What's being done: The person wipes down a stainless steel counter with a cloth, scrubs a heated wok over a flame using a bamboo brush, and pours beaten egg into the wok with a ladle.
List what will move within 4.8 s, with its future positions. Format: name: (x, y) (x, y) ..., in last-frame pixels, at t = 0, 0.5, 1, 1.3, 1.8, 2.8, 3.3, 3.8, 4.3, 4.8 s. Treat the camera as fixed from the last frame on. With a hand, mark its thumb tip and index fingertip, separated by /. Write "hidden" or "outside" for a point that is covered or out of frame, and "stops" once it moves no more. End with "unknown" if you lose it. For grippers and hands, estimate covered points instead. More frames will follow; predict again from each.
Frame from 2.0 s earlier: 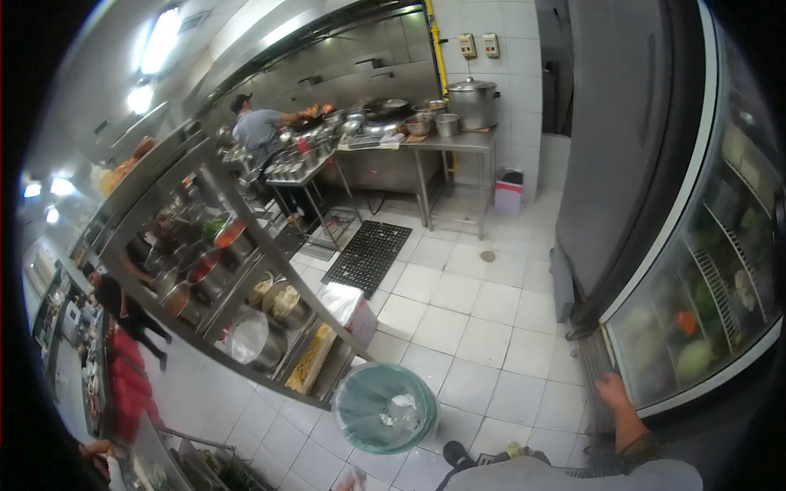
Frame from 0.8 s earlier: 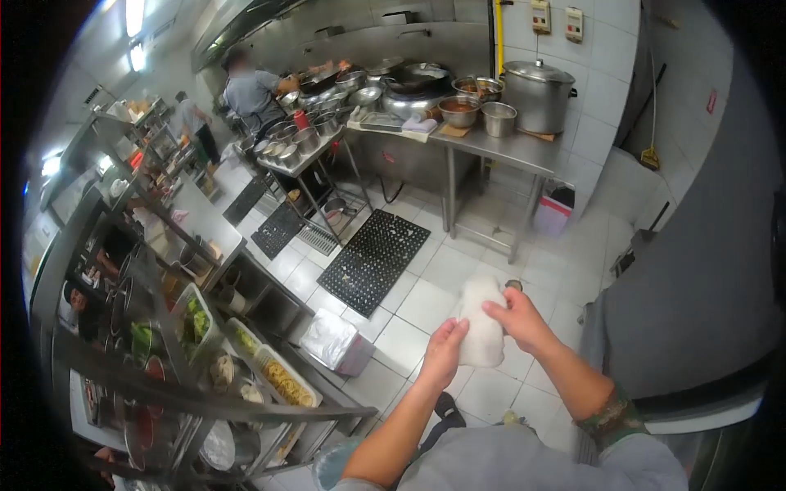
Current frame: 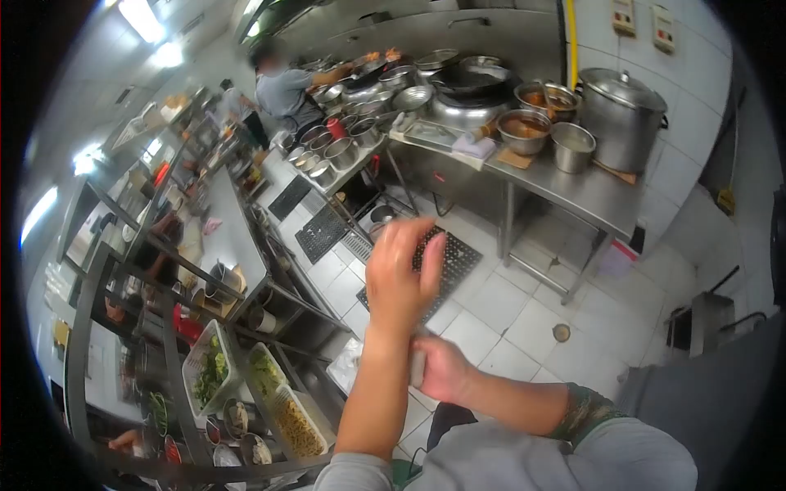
white cloth towel: (416, 366) (359, 286) (322, 211) (376, 208) (356, 213) (427, 167) (446, 193) (478, 189) (485, 181) (500, 199)
left hand: (441, 240)/(432, 229) (357, 274)/(367, 268) (329, 205)/(329, 203) (377, 206)/(374, 196) (341, 213)/(355, 219) (384, 332)/(386, 345) (424, 378)/(428, 388) (410, 354)/(416, 363) (404, 353)/(408, 362) (401, 351)/(404, 359)
right hand: (403, 340)/(387, 337) (344, 263)/(352, 262) (355, 167)/(333, 173) (352, 222)/(351, 229) (355, 203)/(334, 197) (436, 172)/(432, 167) (446, 203)/(446, 201) (477, 198)/(480, 197) (477, 181)/(480, 180) (493, 197)/(495, 197)

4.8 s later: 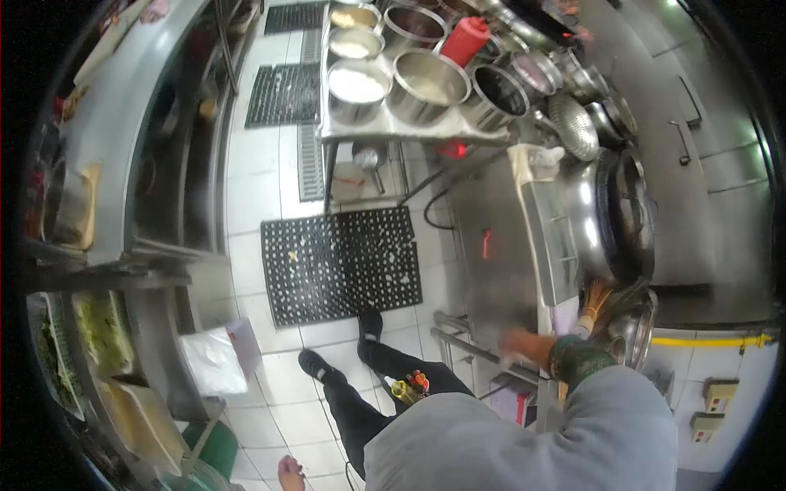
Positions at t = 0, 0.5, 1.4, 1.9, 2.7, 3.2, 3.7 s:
white cloth towel: (507, 350) (547, 252) (574, 282) (203, 187) outside hidden hidden
left hand: (292, 460)/(289, 455) (244, 426)/(247, 420) (270, 449)/(263, 446) (198, 226)/(234, 212) (199, 28)/(200, 2) unknown
right hand: (505, 340)/(507, 337) (549, 281)/(545, 259) (579, 258)/(574, 256) (261, 219)/(226, 174) unknown

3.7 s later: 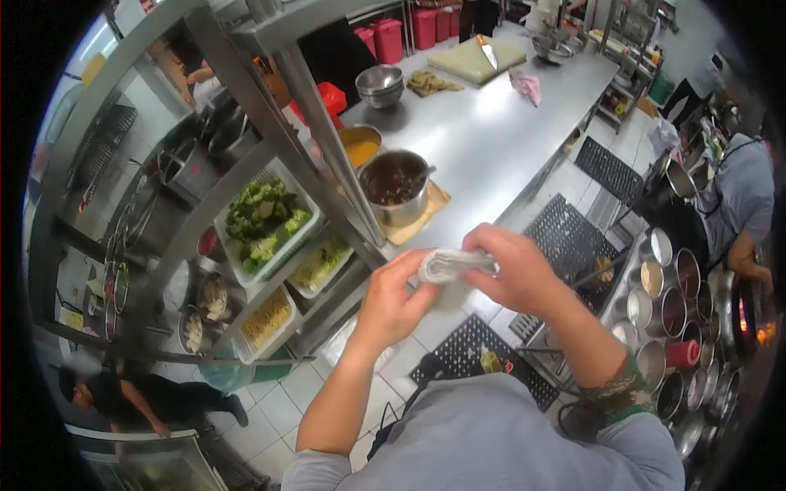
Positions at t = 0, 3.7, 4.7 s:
white cloth towel: (454, 269) (439, 182) outside
left hand: (434, 289)/(442, 257) (369, 371)/(366, 362) (311, 25)/(301, 28)
right hand: (471, 277)/(472, 252) (451, 204)/(464, 167) outside

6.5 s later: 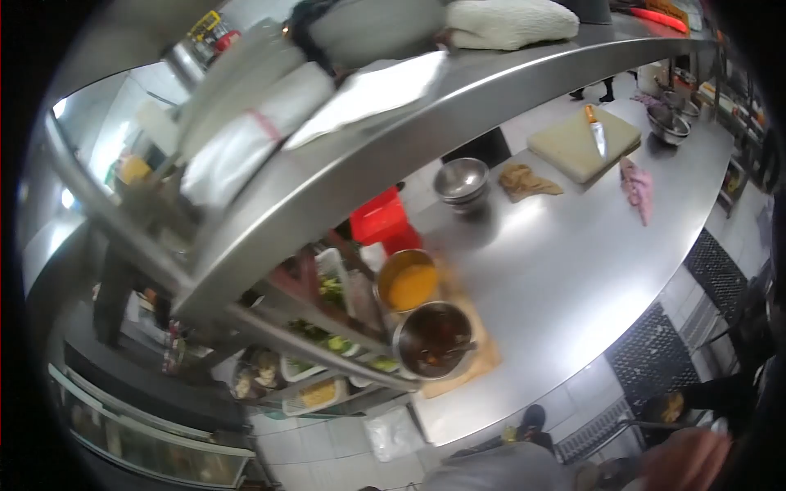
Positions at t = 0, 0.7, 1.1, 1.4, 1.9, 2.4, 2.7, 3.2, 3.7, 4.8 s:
white paper napkin: hidden (477, 378) (496, 363) (516, 347) (558, 306) (574, 338) (572, 330) (588, 318) hidden (560, 335)
left hand: outside/(383, 489) (433, 366)/(421, 344) (625, 235)/(621, 212) (620, 274)/(618, 263) (522, 325)/(535, 314) (587, 343)/(577, 345) (574, 324)/(577, 329) (606, 336)/(601, 327) (603, 370)/(599, 367) (549, 323)/(544, 310)
right hand: (550, 489)/(504, 489) (494, 375)/(468, 367) (483, 399)/(473, 374) (543, 356)/(541, 335) (564, 329)/(559, 318) (621, 214)/(627, 202) (602, 228)/(608, 221) (540, 280)/(544, 269) (525, 389)/(514, 383) (558, 340)/(557, 315)

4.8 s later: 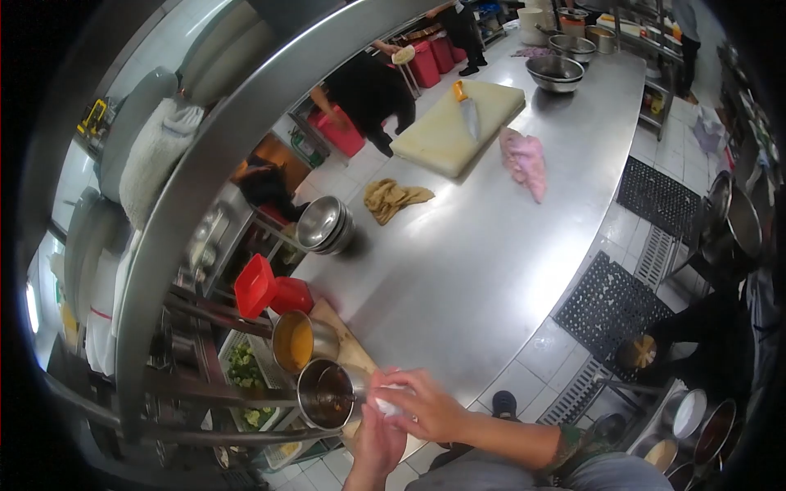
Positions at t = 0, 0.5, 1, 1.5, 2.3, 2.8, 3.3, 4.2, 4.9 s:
white paper napkin: (389, 403) (399, 421) (387, 426) (376, 430) hidden hidden hidden (462, 370) (472, 369)
white square dish of shredded food: (403, 55) (403, 55) (403, 55) (403, 55) (403, 55) (411, 292) (378, 368) (407, 363) (417, 366)
left hand: (361, 402)/(381, 371) (392, 409)/(383, 375) (368, 450)/(356, 397) (365, 455)/(338, 391) (277, 467)/(250, 436) (387, 458)/(381, 445) (410, 387)/(405, 375) (416, 376)/(413, 371) outside
right hand: (394, 405)/(387, 380) (392, 423)/(378, 414) (377, 445)/(370, 437) (383, 418)/(368, 414) (473, 282)/(469, 283) (471, 286)/(469, 291) (447, 361)/(452, 357) (450, 371)/(454, 360) (471, 366)/(466, 348)

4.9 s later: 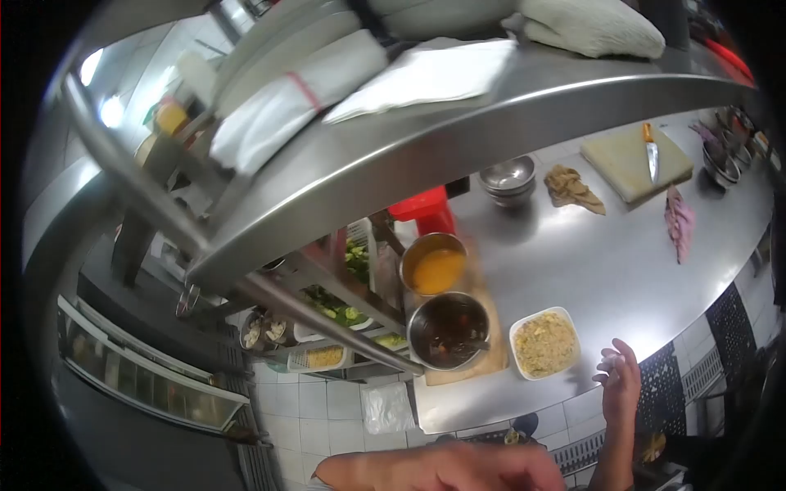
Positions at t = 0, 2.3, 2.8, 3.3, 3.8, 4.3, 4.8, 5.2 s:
left hand: outside outside/(377, 490) outside (401, 485)/(406, 474) (444, 487)/(447, 479) outside outside unknown
right hand: (617, 359)/(613, 344) outside outside outside outside outside unknown

